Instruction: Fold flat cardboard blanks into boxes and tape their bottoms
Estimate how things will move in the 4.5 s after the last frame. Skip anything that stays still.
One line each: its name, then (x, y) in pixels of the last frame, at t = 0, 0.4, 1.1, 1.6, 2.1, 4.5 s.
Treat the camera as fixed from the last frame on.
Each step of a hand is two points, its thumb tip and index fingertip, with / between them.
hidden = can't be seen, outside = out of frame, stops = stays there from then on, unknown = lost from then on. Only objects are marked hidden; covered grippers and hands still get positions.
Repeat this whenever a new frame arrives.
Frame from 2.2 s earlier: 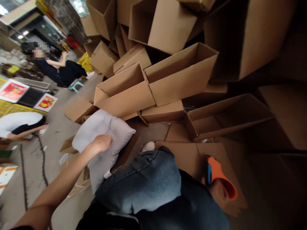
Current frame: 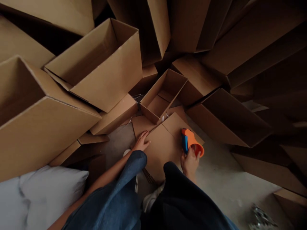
orange and blue tape dispenser: (191, 142) (190, 142) (189, 143) (221, 170) (215, 171) (215, 172)
cardboard box blank: (168, 146) (167, 145) (168, 145) (176, 145) (175, 147) (172, 143)
left hand: (150, 141)/(150, 131) (150, 144)/(149, 131) (150, 142)/(151, 132) (156, 142)/(156, 134) (156, 109)/(157, 113) (155, 139)/(153, 131)
right hand: (184, 150)/(187, 145) (184, 150)/(186, 146) (181, 149)/(182, 148) (208, 169)/(208, 171) (201, 170)/(205, 176) unknown

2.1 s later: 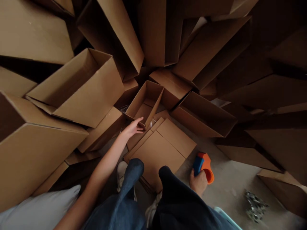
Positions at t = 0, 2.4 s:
left hand: (142, 118)/(143, 121) (146, 147)/(143, 139)

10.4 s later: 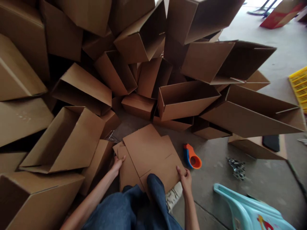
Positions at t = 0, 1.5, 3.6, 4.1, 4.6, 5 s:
cardboard box blank: (151, 157) (148, 149) (148, 149) (148, 149) (150, 148) (155, 146)
right hand: (178, 166)/(181, 168) (167, 168)/(169, 161) unknown

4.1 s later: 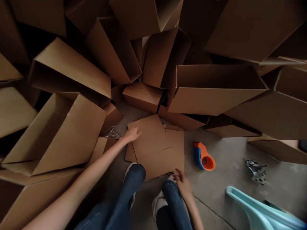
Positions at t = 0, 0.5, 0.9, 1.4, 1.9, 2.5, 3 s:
cardboard box blank: (153, 146) (156, 145) (161, 142) (162, 142) (167, 140) (176, 148) (177, 152)
left hand: (140, 132)/(140, 128) (139, 127)/(137, 122) (136, 132)/(133, 126) (135, 135)/(132, 130) (137, 139)/(136, 136) (129, 125)/(133, 128) (140, 130)/(135, 127)
right hand: (175, 175)/(173, 172) (166, 173)/(167, 170) (175, 168)/(176, 166) (173, 173)/(176, 167) (180, 170)/(189, 163) (210, 175)/(220, 168) unknown

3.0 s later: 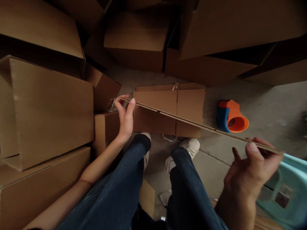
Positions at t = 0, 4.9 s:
cardboard box blank: (192, 123) (155, 137)

